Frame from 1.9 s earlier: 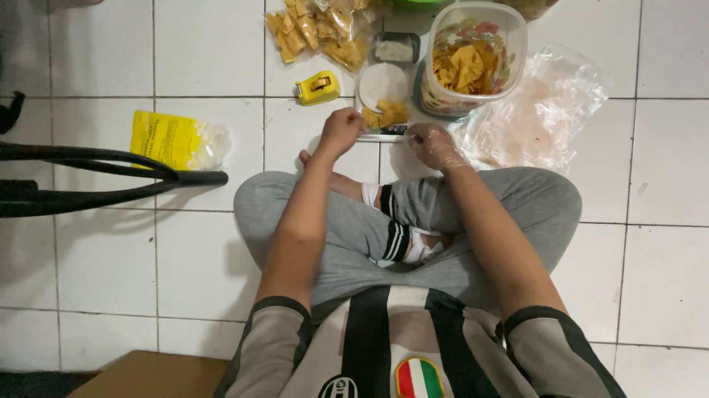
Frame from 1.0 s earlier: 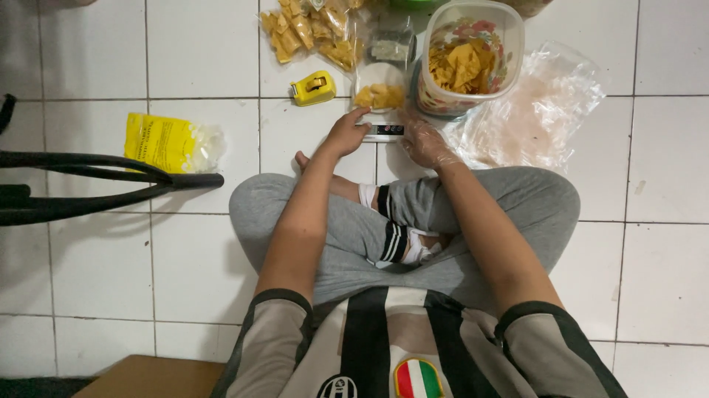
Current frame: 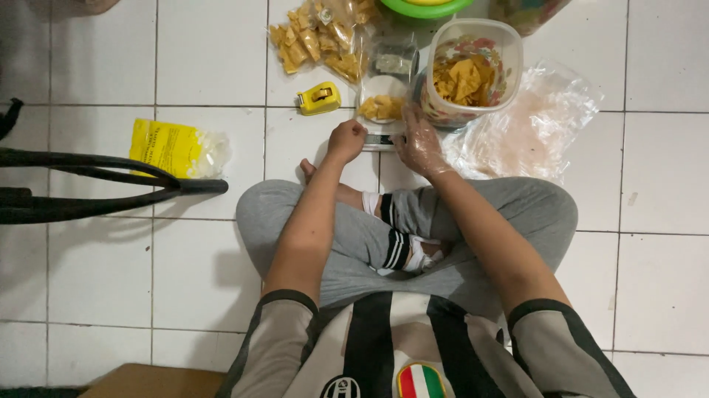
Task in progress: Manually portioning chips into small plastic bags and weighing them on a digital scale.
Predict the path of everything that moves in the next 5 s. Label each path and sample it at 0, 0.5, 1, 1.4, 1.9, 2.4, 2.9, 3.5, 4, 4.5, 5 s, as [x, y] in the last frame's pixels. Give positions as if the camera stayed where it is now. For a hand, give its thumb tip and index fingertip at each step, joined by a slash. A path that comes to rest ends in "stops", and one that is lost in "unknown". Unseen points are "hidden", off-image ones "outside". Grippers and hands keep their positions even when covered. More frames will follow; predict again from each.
small clear plastic bag of chips: [385, 91] [367, 101] [364, 109] [356, 96] [374, 102] [369, 106] [370, 105] [369, 105] [372, 102] stops
left hand: [362, 133]/[363, 131] [364, 140]/[365, 136] [365, 134]/[363, 136] [345, 98]/[356, 105] [344, 100]/[365, 106] [341, 101]/[360, 109] [342, 101]/[363, 108] [341, 102]/[363, 110] [342, 100]/[363, 107] [339, 99]/[358, 106] [336, 98]/[362, 106]
right hand: [395, 136]/[403, 107] [372, 91]/[397, 98] [375, 96]/[381, 96] [354, 135]/[357, 130] [444, 89]/[438, 77] [431, 82]/[433, 88] [430, 82]/[433, 89] [431, 82]/[436, 91] [435, 80]/[435, 85] [438, 81]/[434, 79] [446, 84]/[441, 84]

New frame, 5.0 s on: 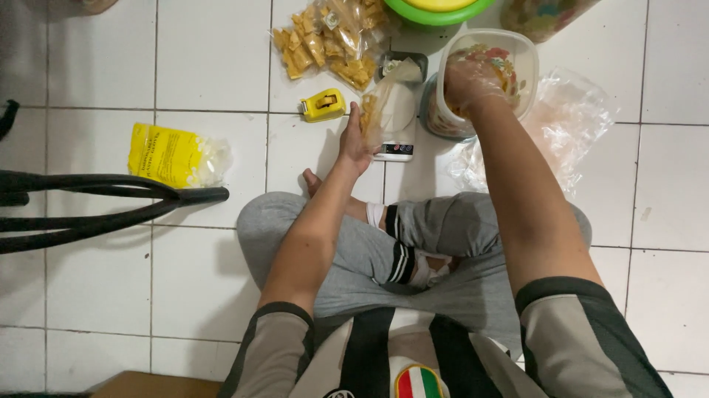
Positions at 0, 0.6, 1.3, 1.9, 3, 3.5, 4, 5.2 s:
left hand: [351, 104]/[376, 112] [348, 104]/[375, 113] [346, 107]/[372, 113] [346, 106]/[372, 119] [346, 106]/[373, 117] [348, 105]/[372, 114] [349, 104]/[372, 107] [363, 120]/[377, 125]
right hand: [463, 91]/[458, 91] [465, 72]/[464, 66] [469, 105]/[468, 94] [478, 107]/[466, 105] [431, 76]/[431, 67] [374, 137]/[386, 102] [425, 68]/[426, 69] [423, 64]/[418, 71]

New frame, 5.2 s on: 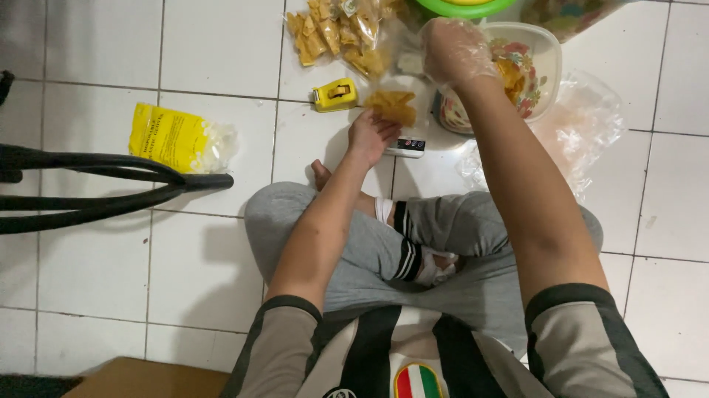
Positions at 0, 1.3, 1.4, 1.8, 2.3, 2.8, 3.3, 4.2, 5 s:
small clear plastic bag of chips: [394, 91] [404, 81] [404, 81] [404, 81] [400, 80] [376, 78] [389, 98] [397, 110] [396, 112]
left hand: [370, 108]/[384, 114] [371, 114]/[375, 112] [371, 115]/[375, 111] [371, 113]/[374, 111] [375, 116]/[375, 115] [355, 88]/[365, 100] [356, 85]/[368, 92] [371, 87]/[376, 106] [366, 91]/[374, 105]
right hand: [440, 53]/[433, 60] [424, 161]/[421, 152] [423, 159]/[421, 151] [422, 158]/[421, 152] [405, 94]/[442, 70] [371, 108]/[376, 114] [416, 111]/[411, 87] [416, 116]/[411, 119] [397, 133]/[391, 115]

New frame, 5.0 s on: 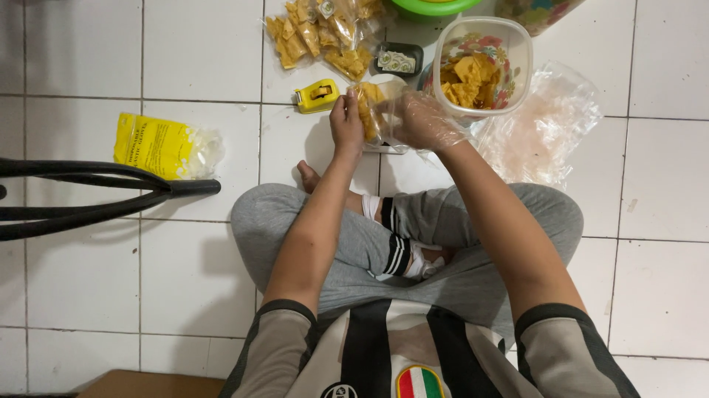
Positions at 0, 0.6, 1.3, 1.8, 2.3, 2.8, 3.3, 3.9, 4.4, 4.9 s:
small clear plastic bag of chips: [381, 112] [387, 109] [389, 119] [390, 109] [385, 104] [376, 101] [372, 100] [374, 98] [383, 87] [382, 82]
left hand: [351, 92]/[359, 106] [362, 94]/[370, 109] [364, 99]/[372, 115] [370, 100]/[376, 102] [365, 102]/[374, 99] [357, 99]/[358, 95] [346, 95]/[353, 88] [341, 109]/[357, 111] [362, 116]/[368, 125] [353, 101]/[362, 102]
right hand: [384, 131]/[376, 114] [384, 118]/[383, 109] [387, 136]/[400, 114] [398, 115]/[403, 107] [487, 73]/[477, 67] [409, 116]/[409, 115] [384, 82]/[385, 64] [408, 56]/[406, 63] [402, 50]/[398, 28] [417, 150]/[416, 142]

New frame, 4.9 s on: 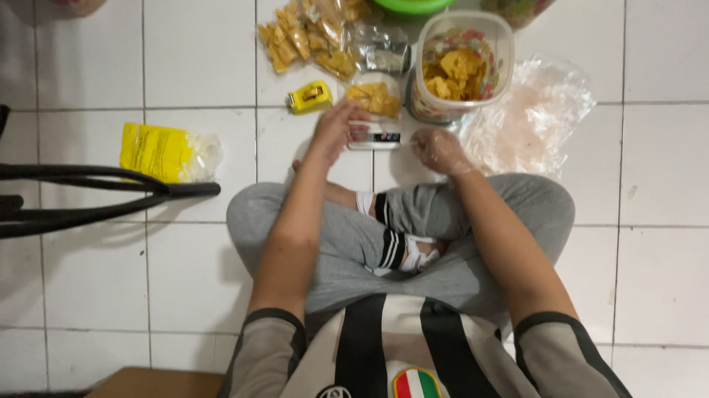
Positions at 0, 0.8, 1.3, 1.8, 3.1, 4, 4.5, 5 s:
small clear plastic bag of chips: [377, 81] [377, 81] [371, 82] [375, 92] [365, 108] [362, 109] [361, 96] [372, 77]
left hand: [349, 102]/[358, 103] [345, 108]/[347, 111] [350, 116]/[358, 116] [352, 117]/[361, 121] [337, 97]/[356, 98] [328, 101]/[347, 103] [318, 106]/[340, 105] [343, 101]/[361, 113]
right hand: [416, 147]/[415, 139] [413, 153]/[410, 144] [371, 55]/[371, 11] [384, 54]/[389, 47] [452, 77]/[459, 51] [376, 108]/[380, 103] [383, 59]/[388, 71] [385, 23]/[384, 12]

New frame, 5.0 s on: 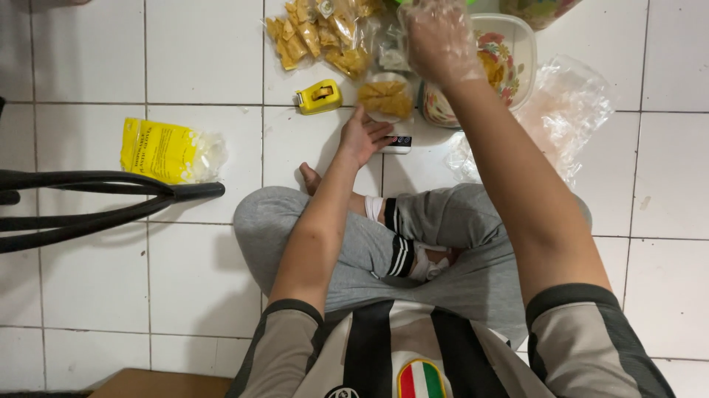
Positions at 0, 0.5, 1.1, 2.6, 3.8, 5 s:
small clear plastic bag of chips: [389, 81] [391, 78] [391, 78] [380, 105] [400, 115] [375, 98]
left hand: [358, 105]/[375, 116] [346, 101]/[353, 105] [354, 107]/[356, 109] [346, 91]/[350, 84] [376, 100]/[380, 94] [338, 94]/[351, 86]
right hand: [409, 29]/[408, 18] [426, 166]/[423, 159] [425, 167]/[419, 156] [435, 94]/[426, 88] [416, 118]/[417, 110] [418, 95]/[418, 94]

